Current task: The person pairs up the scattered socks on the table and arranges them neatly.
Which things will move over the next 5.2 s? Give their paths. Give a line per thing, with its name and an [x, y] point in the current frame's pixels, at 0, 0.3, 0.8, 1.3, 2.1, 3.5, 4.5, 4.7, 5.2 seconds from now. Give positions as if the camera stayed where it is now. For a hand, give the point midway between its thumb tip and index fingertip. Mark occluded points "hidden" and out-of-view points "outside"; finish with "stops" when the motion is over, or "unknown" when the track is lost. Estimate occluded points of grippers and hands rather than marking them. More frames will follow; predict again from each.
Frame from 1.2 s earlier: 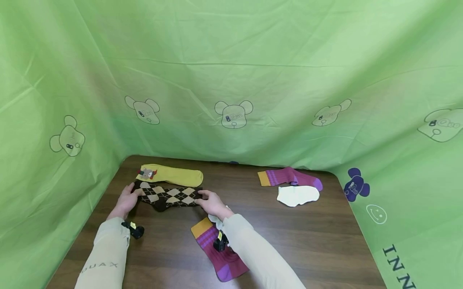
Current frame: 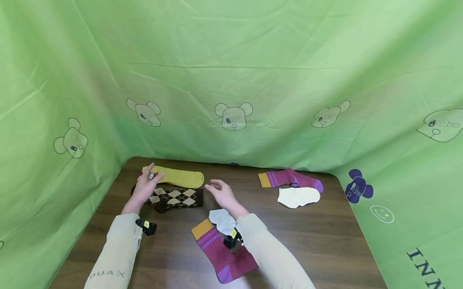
white ankle sock: [224, 222] [224, 222] [224, 222] [224, 222] [224, 222] [224, 222] [232, 227] stops
left hand: [160, 167] [165, 165] [176, 165] [189, 168] [208, 178] [229, 204] [225, 217] stops
right hand: [212, 184] [215, 182] [220, 182] [227, 183] [238, 189] [243, 213] [248, 230] stops

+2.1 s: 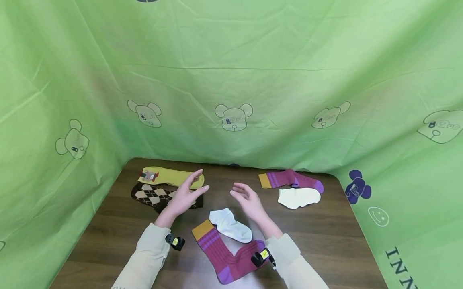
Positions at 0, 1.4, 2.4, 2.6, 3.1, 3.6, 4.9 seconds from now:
white ankle sock: [230, 226] [230, 226] [232, 227] [232, 228] [232, 227] [231, 223] [226, 210]
left hand: [209, 179] [229, 205] [226, 217] [224, 219] [224, 220] [225, 213] [217, 196]
right hand: [238, 189] [243, 214] [248, 231] [248, 231] [248, 233] [248, 234] [244, 224]

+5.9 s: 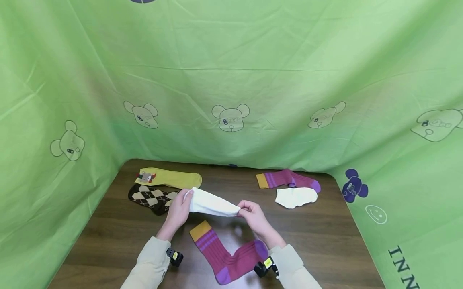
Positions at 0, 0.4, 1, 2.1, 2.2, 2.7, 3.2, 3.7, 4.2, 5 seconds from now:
white ankle sock: [213, 204] [207, 199] [197, 192] [175, 191] [171, 191] [160, 195] [155, 207] [153, 219] [152, 226] [151, 227]
left hand: [196, 194] [189, 190] [177, 185] [151, 184] [147, 184] [138, 186] [135, 198] [135, 210] unknown
right hand: [241, 215] [235, 209] [226, 196] [206, 190] [203, 190] [193, 193] [189, 206] [184, 220] [181, 227] [178, 231]

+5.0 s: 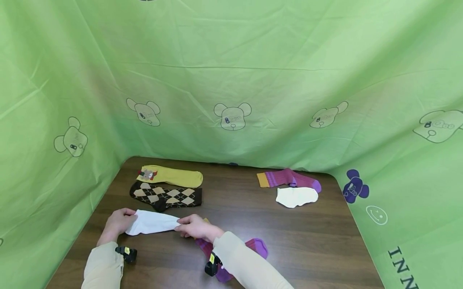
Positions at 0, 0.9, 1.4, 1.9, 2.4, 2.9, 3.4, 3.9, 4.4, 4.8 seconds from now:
left hand: [137, 217] [133, 202] [144, 191] [157, 188] [166, 188] [176, 188] [190, 189] [202, 191] [216, 193] [227, 193]
right hand: [178, 228] [181, 219] [187, 208] [196, 198] [208, 193] [222, 190] [238, 186] [253, 186] [275, 188] [293, 189]

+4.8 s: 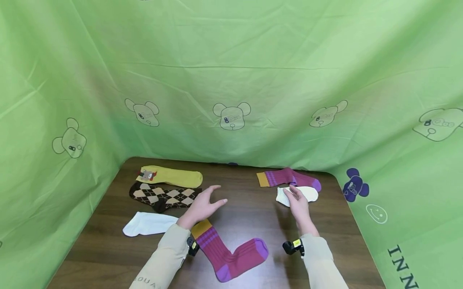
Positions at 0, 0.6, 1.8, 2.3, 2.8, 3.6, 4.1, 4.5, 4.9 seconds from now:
white ankle sock: [302, 193] [302, 193] [272, 205] [269, 207] [268, 209] [267, 210] [264, 203] [258, 203] [255, 199]
left hand: [227, 193] [247, 194] [264, 203] [260, 209] [257, 213] [254, 214] [251, 203] [242, 201] [234, 197]
right hand: [293, 189] [314, 189] [289, 204] [288, 200] [289, 199] [288, 204] [288, 200] [283, 199] [282, 202]

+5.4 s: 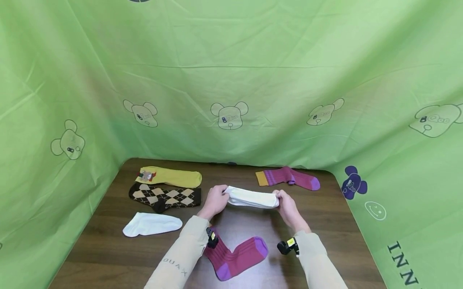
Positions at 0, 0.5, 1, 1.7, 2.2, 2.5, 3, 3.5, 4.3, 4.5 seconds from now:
white ankle sock: [252, 198] [247, 198] [241, 197] [231, 200] [228, 198] [224, 196] [218, 193] [213, 194] [202, 194] [199, 193]
left hand: [230, 197] [226, 195] [220, 195] [217, 193] [216, 192] [213, 188] [203, 185] [196, 187] [183, 189] [179, 187]
right hand: [282, 198] [276, 197] [268, 194] [254, 198] [248, 200] [246, 200] [243, 197] [238, 198] [230, 194] [227, 193]

